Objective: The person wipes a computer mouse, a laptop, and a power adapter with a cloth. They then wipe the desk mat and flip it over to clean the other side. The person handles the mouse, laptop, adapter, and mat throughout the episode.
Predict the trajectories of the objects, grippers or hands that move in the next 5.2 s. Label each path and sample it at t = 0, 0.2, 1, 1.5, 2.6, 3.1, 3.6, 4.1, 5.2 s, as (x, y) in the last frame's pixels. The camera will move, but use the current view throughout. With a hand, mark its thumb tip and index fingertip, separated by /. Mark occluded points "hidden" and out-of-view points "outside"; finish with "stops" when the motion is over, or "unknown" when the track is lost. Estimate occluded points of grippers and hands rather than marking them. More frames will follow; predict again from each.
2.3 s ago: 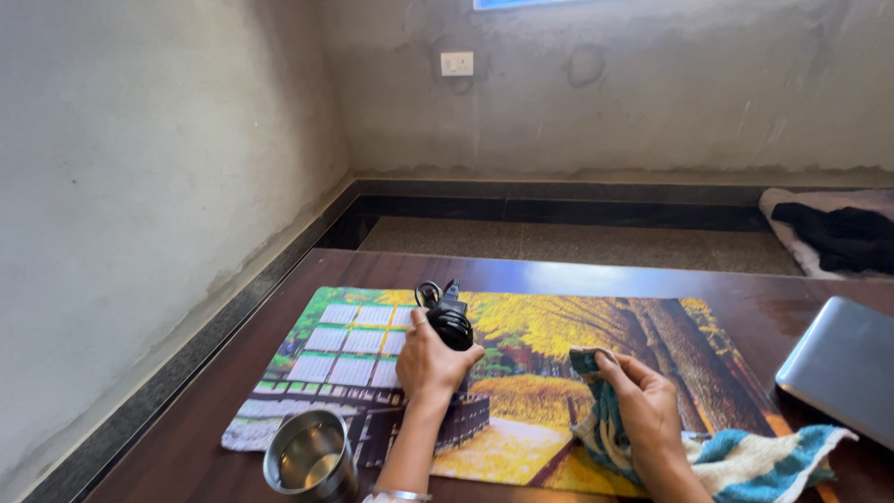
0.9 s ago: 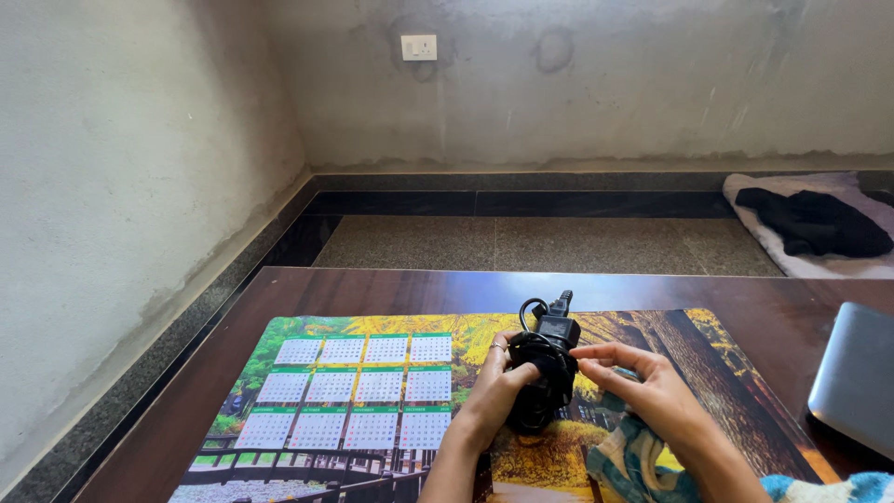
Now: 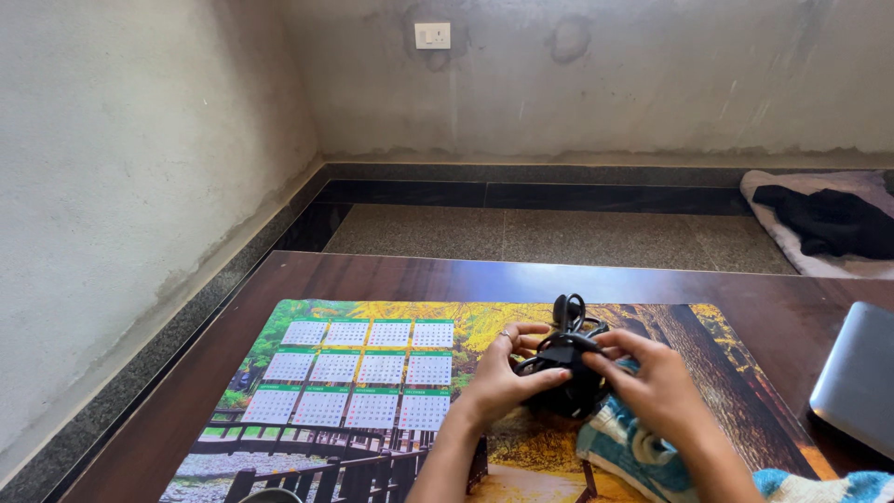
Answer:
left hand: (565, 377)/(547, 331) (556, 368)/(549, 346) (552, 359)/(543, 356) (546, 340)/(543, 344) (545, 347)/(554, 345) (477, 316)/(484, 317) (556, 402)/(531, 344) (558, 421)/(554, 345) (566, 388)/(560, 314)
right hand: (582, 360)/(586, 350) (597, 362)/(596, 358) (586, 351)/(580, 326) (565, 355)/(568, 337) (573, 363)/(583, 366) (580, 368)/(587, 368) (605, 344)/(592, 358) (597, 343)/(592, 359) (596, 367)/(593, 393)

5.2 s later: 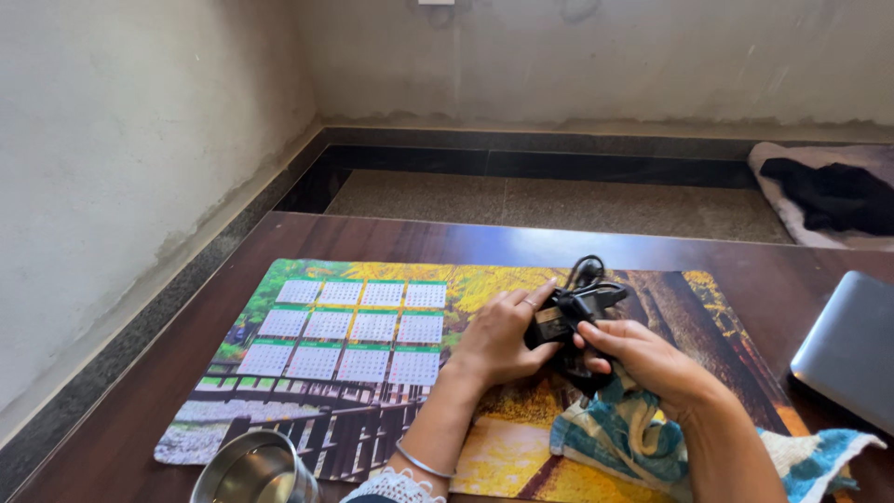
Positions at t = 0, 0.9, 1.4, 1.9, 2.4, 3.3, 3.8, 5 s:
black power adapter with bundled cable: (568, 319) (548, 272) (529, 266) (537, 266) (561, 297) (567, 381) (573, 400) (551, 329)
left hand: (553, 345)/(551, 274) (542, 297)/(529, 255) (524, 285)/(506, 257) (527, 279)/(514, 253) (526, 303)/(545, 274) (501, 348)/(547, 345) (522, 388)/(560, 356) (525, 334)/(499, 260)
right hand: (583, 326)/(579, 351) (577, 325)/(582, 348) (577, 323)/(568, 342) (589, 325)/(587, 341) (583, 345)/(575, 339) (583, 342)/(564, 319) (576, 337)/(556, 323) (567, 321)/(579, 318)

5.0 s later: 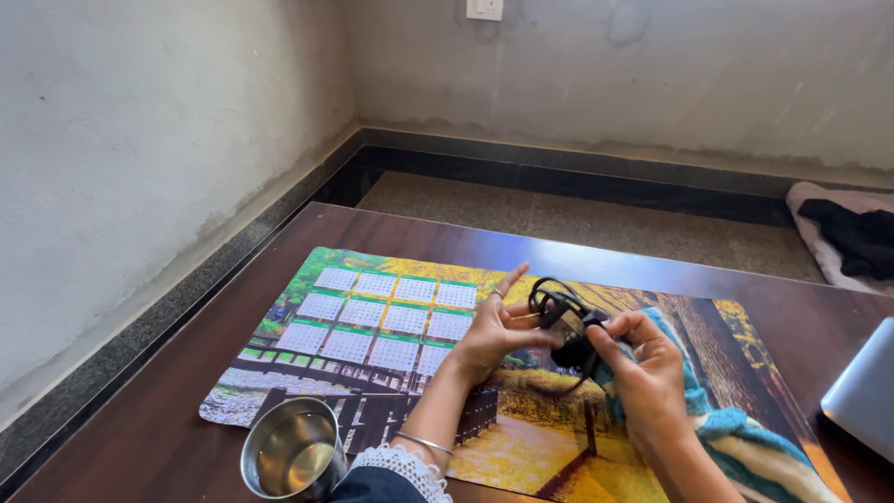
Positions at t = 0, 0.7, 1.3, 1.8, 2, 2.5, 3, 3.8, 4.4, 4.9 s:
black power adapter with bundled cable: (578, 340) (573, 340) (561, 336) (567, 334) (573, 337) (554, 303) (523, 312) (528, 323) (528, 315) (521, 304)
blue and white striped cloth: (719, 426) (719, 426) (719, 426) (719, 426) (683, 366) (708, 332) (653, 397) (646, 422) (666, 394) (669, 395)
left hand: (553, 343)/(530, 269) (555, 280)/(539, 283) (549, 284)/(534, 286) (550, 277)/(536, 282) (566, 324)/(531, 294) (522, 272)/(518, 273) (512, 261)/(501, 263) (504, 267)/(492, 270) (500, 265)/(484, 269) (487, 259)/(475, 267)
right hand: (595, 334)/(607, 331) (602, 326)/(630, 347) (570, 354)/(567, 350) (680, 297)/(677, 292) (741, 306)/(740, 292) (760, 256)/(772, 228) (566, 310)/(563, 300) (558, 326)/(559, 306) (591, 323)/(596, 319) (594, 325)/(600, 322)

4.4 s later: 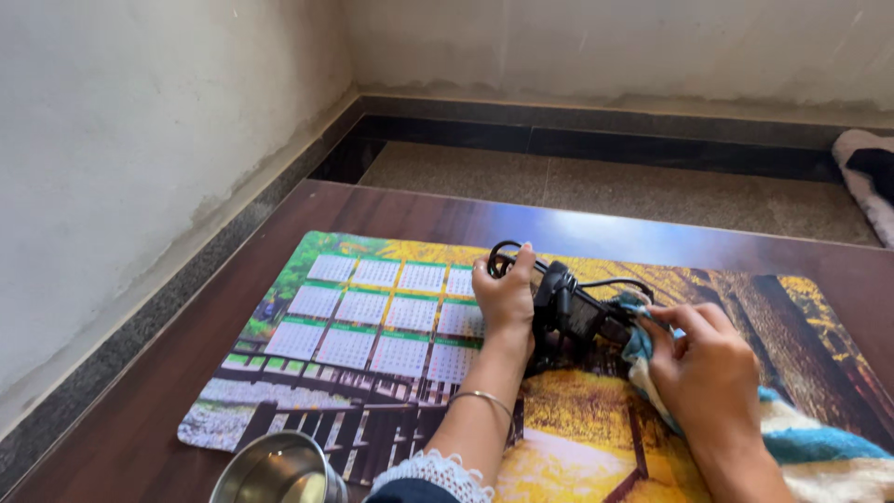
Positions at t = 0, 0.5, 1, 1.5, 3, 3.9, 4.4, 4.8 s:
black power adapter with bundled cable: (563, 307) (554, 296) (549, 291) (531, 288) (550, 297) (543, 285) (536, 278) (530, 275)
blue and white striped cloth: (765, 426) (759, 411) (746, 382) (751, 358) (766, 433) (723, 480) (723, 444) (694, 421)
left hand: (529, 250)/(508, 254) (514, 243)/(498, 252) (505, 242)/(489, 247) (487, 242)/(495, 247) (562, 259)/(568, 263) (549, 250)/(535, 230) (548, 252)/(529, 233) (550, 246)/(507, 235)
right hand: (645, 320)/(650, 314) (646, 321)/(652, 317) (651, 318)/(654, 304) (628, 297)/(636, 285) (570, 365)/(577, 342) (573, 325)/(575, 308) (578, 352)/(574, 335) (587, 366)/(579, 347)

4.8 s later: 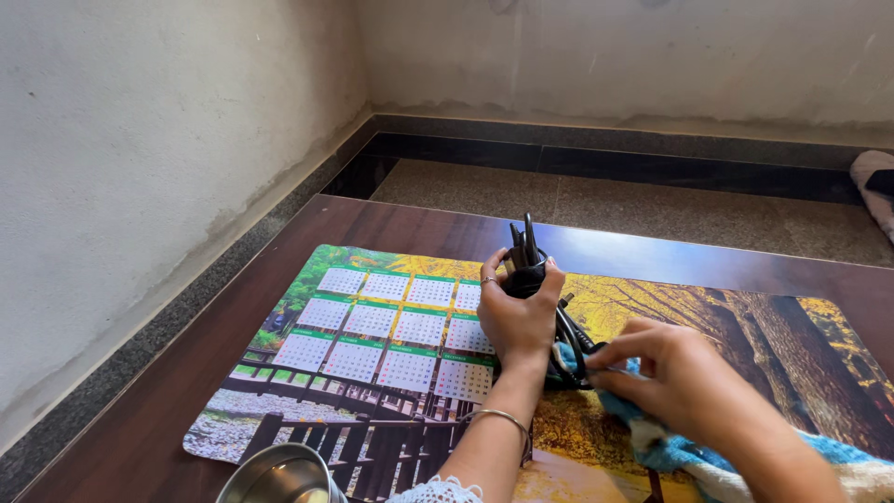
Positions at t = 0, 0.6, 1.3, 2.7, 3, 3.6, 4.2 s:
black power adapter with bundled cable: (535, 293) (537, 295) (541, 294) (559, 313) (569, 317) (550, 300) (567, 297)
blue and white striped cloth: (705, 447) (706, 450) (710, 456) (713, 450) (731, 435) (694, 439) (746, 430)
left hand: (555, 264)/(512, 252) (553, 266)/(515, 252) (558, 266)/(526, 245) (553, 259)/(557, 256) (563, 265)/(570, 259) (552, 259)/(522, 251) (560, 259)/(546, 240)
right hand: (594, 388)/(586, 368) (607, 389)/(605, 379) (608, 406)/(610, 399) (580, 376)/(570, 364) (587, 335)/(585, 318) (622, 356)/(619, 349) (581, 325)/(573, 308)

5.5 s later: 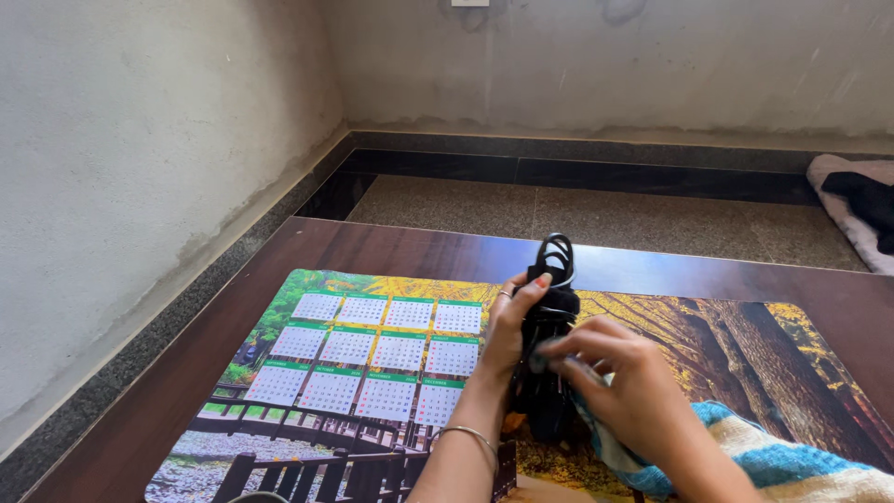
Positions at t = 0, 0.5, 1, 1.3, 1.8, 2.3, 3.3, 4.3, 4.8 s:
black power adapter with bundled cable: (550, 328) (547, 333) (533, 324) (521, 316) (522, 317) (529, 317) (579, 361) (541, 343) (588, 323)
blue and white striped cloth: (724, 447) (714, 447) (700, 446) (677, 457) (695, 447) (685, 454) (671, 416) (718, 417) (718, 417)
left hand: (542, 280)/(548, 274) (554, 285)/(564, 284) (502, 268)/(549, 287) (480, 268)/(537, 282) (473, 265)/(534, 280) (495, 266)/(537, 276) (584, 326)/(603, 331) (503, 284)/(546, 275) (558, 298)/(579, 275)
right hand: (562, 365)/(543, 347) (559, 355)/(552, 341) (553, 350)/(547, 334) (565, 393)/(554, 384) (549, 390)/(535, 369) (558, 404)/(551, 391) (661, 318)/(667, 317) (552, 396)/(579, 310) (605, 330)/(615, 327)

